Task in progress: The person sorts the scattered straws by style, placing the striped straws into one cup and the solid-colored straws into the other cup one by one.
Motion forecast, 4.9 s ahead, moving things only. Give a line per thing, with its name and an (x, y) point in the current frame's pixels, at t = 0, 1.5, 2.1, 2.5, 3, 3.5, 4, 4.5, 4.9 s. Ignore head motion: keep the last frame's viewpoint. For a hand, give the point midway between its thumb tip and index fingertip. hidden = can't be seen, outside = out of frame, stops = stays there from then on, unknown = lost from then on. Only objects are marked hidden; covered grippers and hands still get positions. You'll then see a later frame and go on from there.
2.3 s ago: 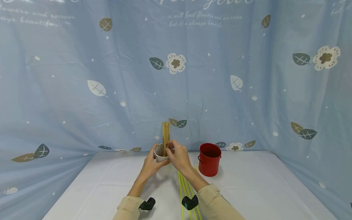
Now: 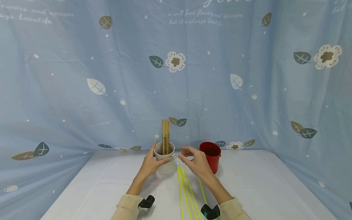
yellow straw: (180, 196) (180, 196) (180, 196) (180, 196) (181, 197) (177, 196) (174, 196) (172, 196) (176, 184)
left hand: (161, 151) (173, 148) (180, 169) (180, 180) (180, 189) (177, 191) (173, 191) (176, 179) (179, 172)
right hand: (178, 154) (204, 147) (207, 147) stops

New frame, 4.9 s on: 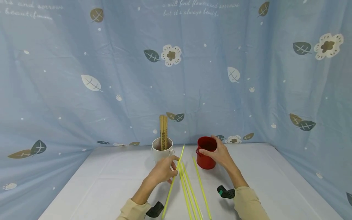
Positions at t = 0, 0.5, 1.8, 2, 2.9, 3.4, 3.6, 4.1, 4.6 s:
yellow straw: (174, 180) (177, 172) (192, 121) (194, 119) (204, 132) (208, 137) (209, 137) (207, 137) (205, 137)
left hand: (177, 168) (180, 160) (189, 111) (190, 108) (203, 122) (208, 128) (209, 129) (207, 130) (205, 126)

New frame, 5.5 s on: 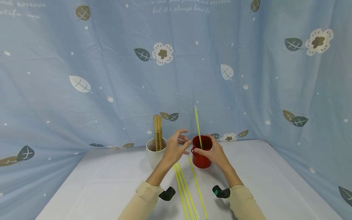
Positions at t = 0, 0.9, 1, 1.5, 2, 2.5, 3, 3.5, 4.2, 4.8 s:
yellow straw: (180, 190) (180, 190) (180, 190) (180, 191) (176, 192) (176, 192) (170, 192) (168, 193) (166, 192) (169, 186)
left hand: (189, 137) (182, 164) (181, 165) (177, 174) (174, 176) (174, 185) (171, 187) (168, 187) (170, 179) (173, 174)

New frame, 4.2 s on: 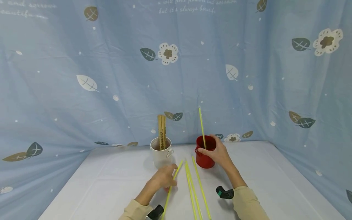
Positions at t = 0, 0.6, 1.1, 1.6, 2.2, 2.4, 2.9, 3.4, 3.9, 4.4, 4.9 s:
yellow straw: (170, 191) (172, 185) (173, 181) (176, 176) (179, 166) (180, 163) (185, 156) (192, 138) (195, 125) (198, 119) (200, 126)
left hand: (174, 178) (177, 173) (178, 170) (180, 163) (178, 153) (178, 150) (183, 143) (190, 129) (191, 115) (194, 108) (198, 117)

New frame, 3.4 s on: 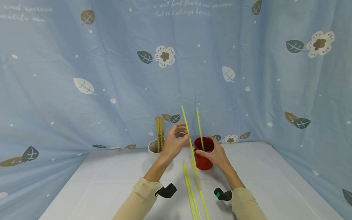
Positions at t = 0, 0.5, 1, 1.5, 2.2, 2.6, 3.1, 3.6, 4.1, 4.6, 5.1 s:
yellow straw: (190, 140) (193, 127) (195, 121) (197, 127) (202, 137) (203, 138) (201, 138) (201, 138) stops
left hand: (187, 131) (189, 116) (192, 110) (195, 119) (201, 130) (202, 134) (201, 134) (199, 131) (198, 131) (196, 136) (196, 148)

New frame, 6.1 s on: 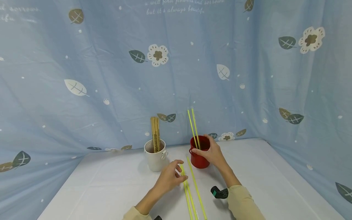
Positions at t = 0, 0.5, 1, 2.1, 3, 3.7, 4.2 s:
yellow straw: (186, 193) (186, 193) (179, 196) (169, 195) (166, 189) (170, 179) (176, 173)
left hand: (185, 172) (183, 180) (178, 190) (172, 185) (172, 178) (175, 169) (178, 162)

